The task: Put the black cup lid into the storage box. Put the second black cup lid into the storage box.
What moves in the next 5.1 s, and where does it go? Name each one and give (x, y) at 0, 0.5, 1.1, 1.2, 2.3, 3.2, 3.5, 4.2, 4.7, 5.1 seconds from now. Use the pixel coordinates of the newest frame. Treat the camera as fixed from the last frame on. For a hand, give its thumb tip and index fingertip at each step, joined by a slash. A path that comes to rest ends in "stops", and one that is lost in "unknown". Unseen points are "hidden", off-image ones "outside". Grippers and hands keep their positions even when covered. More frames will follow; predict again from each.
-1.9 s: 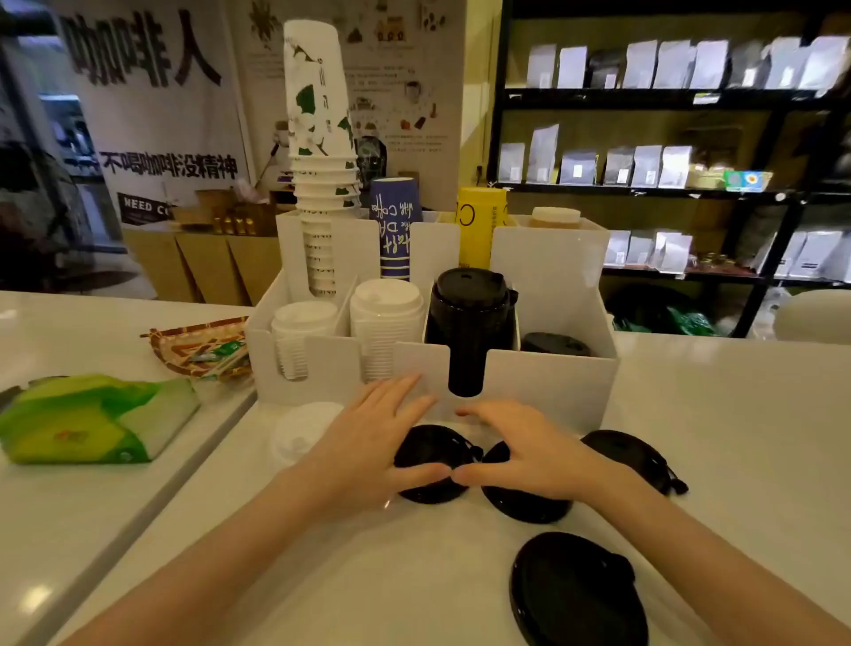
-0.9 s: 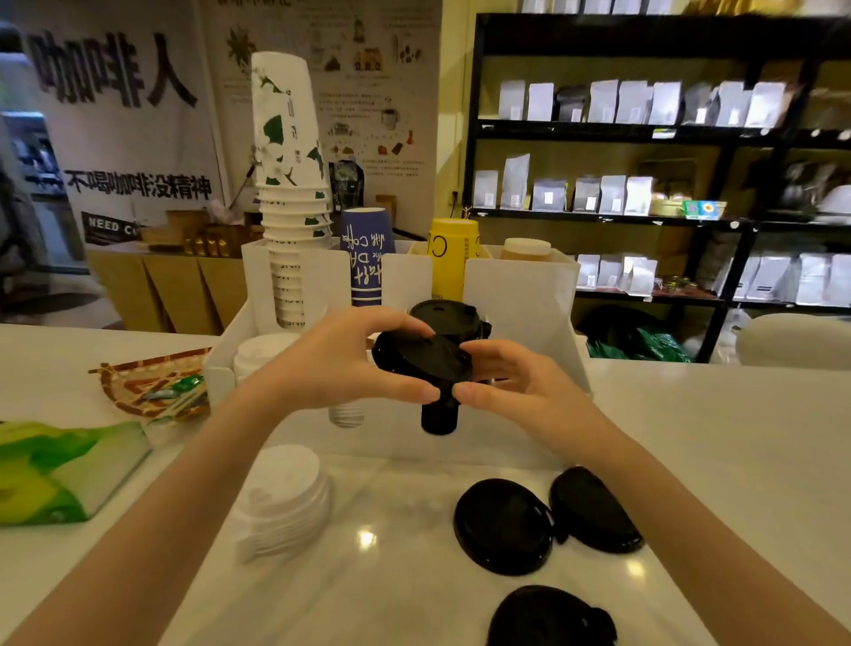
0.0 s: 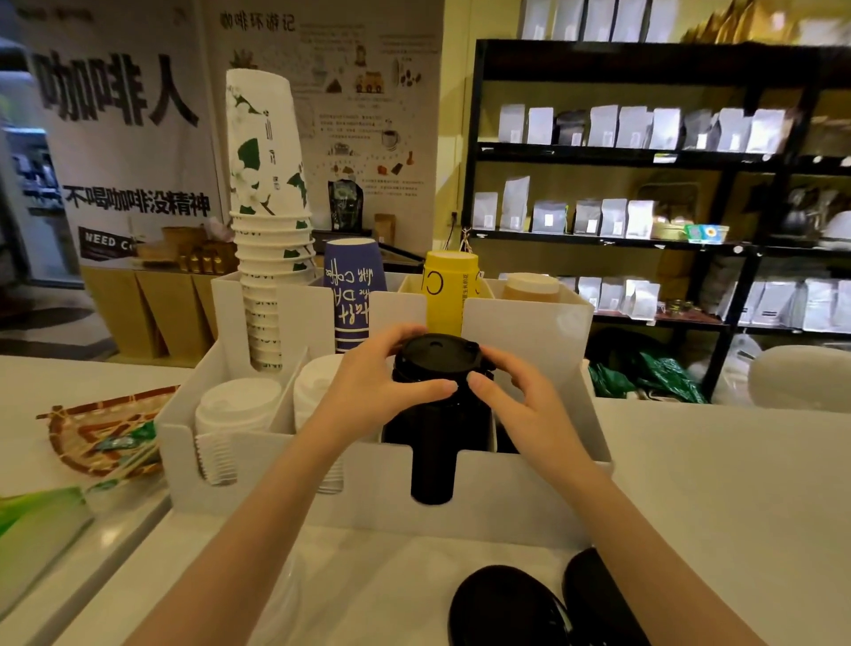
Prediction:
black cup lid: (507, 614) (507, 614) (507, 614) (507, 614) (504, 608) (474, 368) (454, 332) (442, 357) stops
left hand: (455, 385)/(434, 324) (456, 399)/(441, 340) (453, 400)/(438, 346) (452, 399)/(436, 349) outside/(507, 594) (476, 413)/(475, 335) (459, 369)/(435, 294) (454, 391)/(428, 327) (451, 392)/(434, 332) (456, 390)/(434, 333)
right hand: (471, 372)/(472, 340) (469, 383)/(470, 350) (515, 456)/(519, 392) (524, 522)/(519, 455) outside/(514, 579) (510, 387)/(511, 327) (485, 348)/(494, 313) (471, 374)/(474, 336) (470, 379)/(466, 345) (473, 379)/(474, 347)

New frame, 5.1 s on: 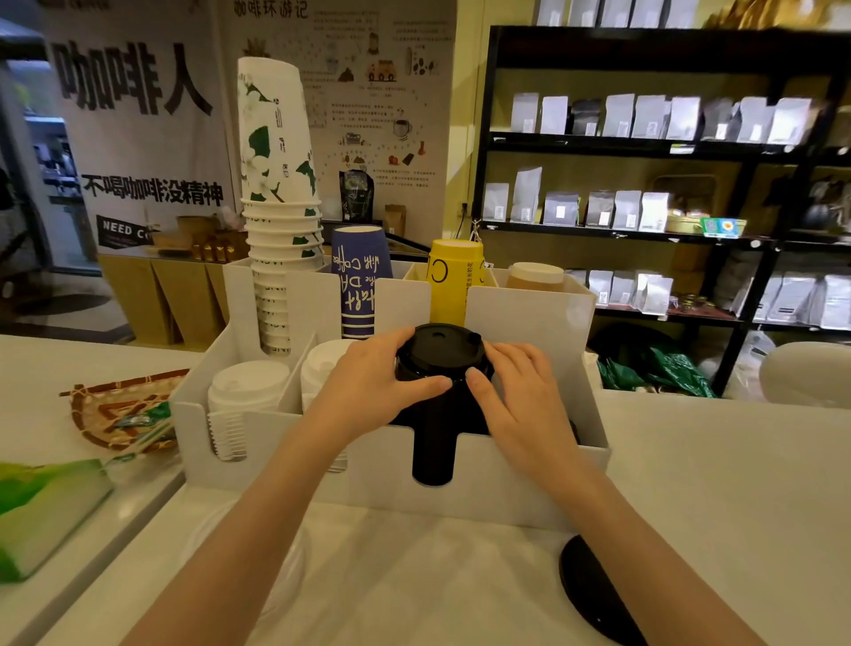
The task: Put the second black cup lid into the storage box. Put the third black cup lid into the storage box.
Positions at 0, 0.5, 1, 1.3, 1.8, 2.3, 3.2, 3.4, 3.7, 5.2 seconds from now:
black cup lid: (594, 590) (594, 590) (620, 588) (641, 600) (632, 591) (605, 483) (450, 322) (447, 331) (443, 338) (444, 343)
left hand: (456, 375)/(436, 319) (452, 373)/(416, 334) (597, 465)/(580, 391) (659, 620)/(648, 534) (635, 641)/(617, 547) (610, 517)/(595, 436) (466, 347)/(439, 297) (463, 354)/(434, 308) (463, 359)/(431, 314) (462, 384)/(434, 324)
right hand: (473, 365)/(476, 334) (569, 470)/(574, 403) (617, 599)/(631, 525) (611, 609)/(618, 564) (618, 627)/(631, 558) (625, 512)/(619, 444) (475, 342)/(487, 300) (469, 351)/(488, 306) (472, 361)/(481, 315) (488, 335)/(478, 313)

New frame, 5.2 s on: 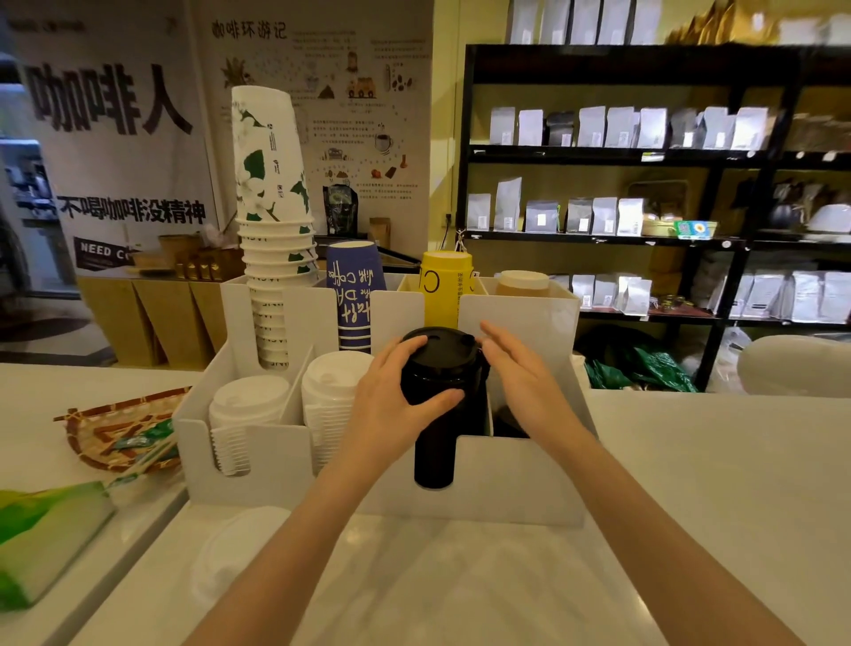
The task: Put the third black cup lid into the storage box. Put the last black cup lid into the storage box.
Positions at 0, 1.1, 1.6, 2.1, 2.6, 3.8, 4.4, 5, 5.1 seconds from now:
black cup lid: outside outside outside outside (486, 478) (439, 342) stops
left hand: (459, 388)/(430, 332) (477, 465)/(455, 393) outside/(578, 633) outside (477, 556)/(488, 401) (434, 369)/(427, 314) (441, 370)/(431, 319) (442, 370)/(403, 313) (438, 370)/(403, 317)
right hand: (482, 340)/(471, 320) (559, 607)/(542, 487) outside outside (518, 544)/(500, 448) (456, 356)/(463, 320) (446, 359)/(456, 318) (446, 362)/(464, 306) (429, 356)/(457, 288)

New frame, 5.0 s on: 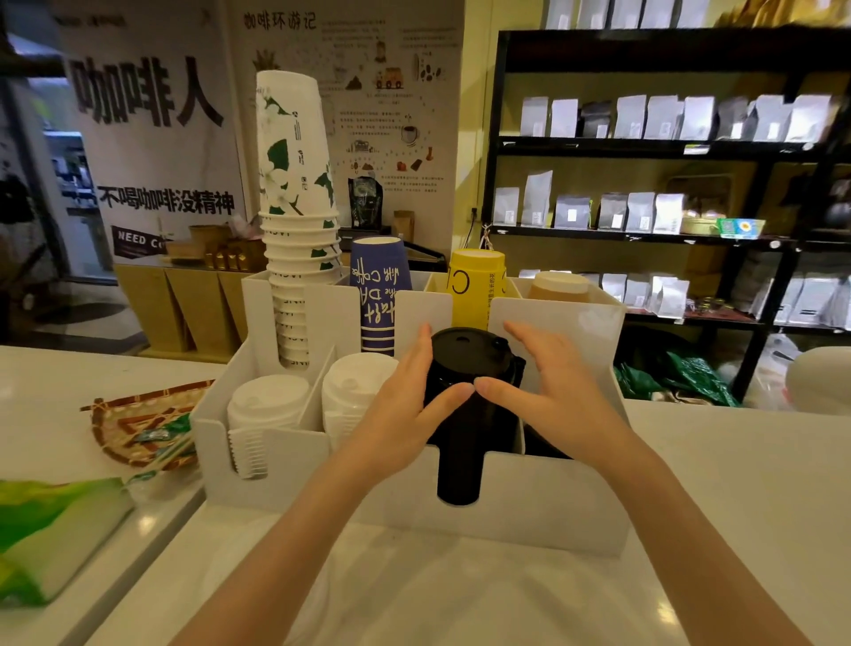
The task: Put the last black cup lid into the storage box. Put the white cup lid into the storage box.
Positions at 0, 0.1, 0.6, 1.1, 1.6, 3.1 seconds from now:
stack of white cup lids: (270, 586) (270, 586) (270, 586) (264, 585) (259, 576) (269, 382)
left hand: (471, 381)/(430, 316) (468, 381)/(430, 321) (278, 408)/(317, 401) outside/(238, 520) outside/(248, 520) (266, 413)/(245, 363)
right hand: (476, 372)/(497, 310) (458, 366)/(490, 292) (301, 549)/(300, 472) outside/(290, 520) outside/(267, 527) (289, 358)/(294, 363)

